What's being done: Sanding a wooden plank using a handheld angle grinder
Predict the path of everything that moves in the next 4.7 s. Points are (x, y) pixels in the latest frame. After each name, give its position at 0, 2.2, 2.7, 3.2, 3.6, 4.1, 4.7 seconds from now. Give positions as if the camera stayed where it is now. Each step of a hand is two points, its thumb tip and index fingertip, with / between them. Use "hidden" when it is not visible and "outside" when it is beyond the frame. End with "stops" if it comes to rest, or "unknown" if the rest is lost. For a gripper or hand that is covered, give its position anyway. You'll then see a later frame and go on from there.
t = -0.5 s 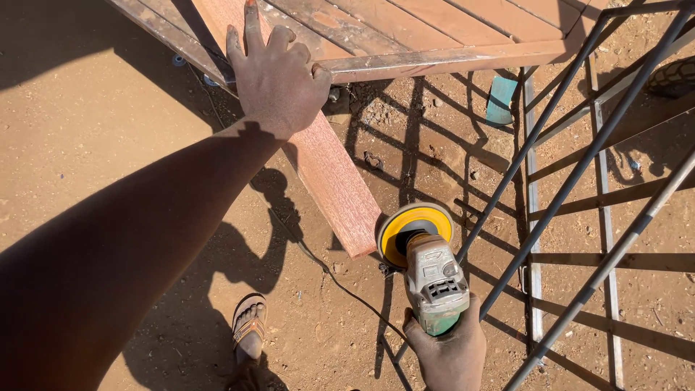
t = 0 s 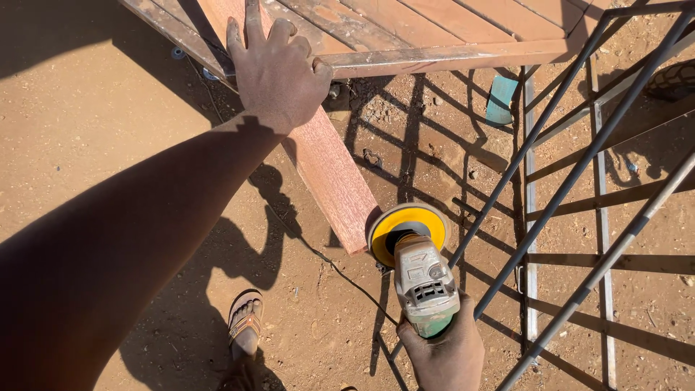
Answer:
reddish wooden plank: (304, 133) (253, 121) (290, 121) (292, 125) (285, 126) (281, 120) (279, 120)
angle grinder with yellow disc: (421, 276) hidden hidden (415, 299) (408, 298) (398, 301) (391, 301)
left hand: (319, 58)/(302, 48) (257, 184)/(267, 179) (298, 156)/(281, 183) (276, 153)/(294, 151) (264, 158)/(305, 152) (265, 159)/(300, 156) (265, 158)/(301, 158)

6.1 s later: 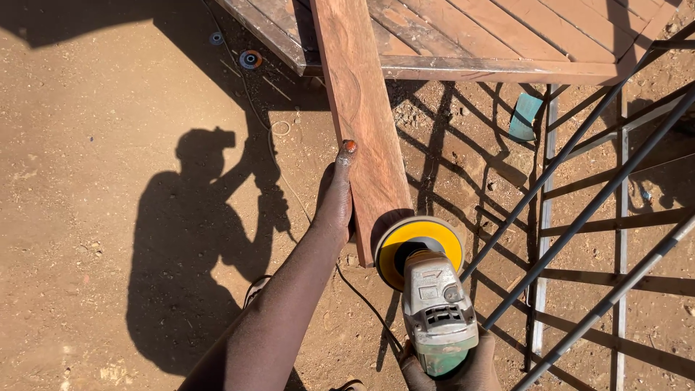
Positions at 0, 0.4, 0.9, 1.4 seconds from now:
angle grinder with yellow disc: (433, 296) (468, 292) (459, 283) (426, 295)
right hand: (404, 346)/(455, 328) (432, 345)/(476, 341) (419, 335)/(465, 323) (408, 350)/(454, 337)

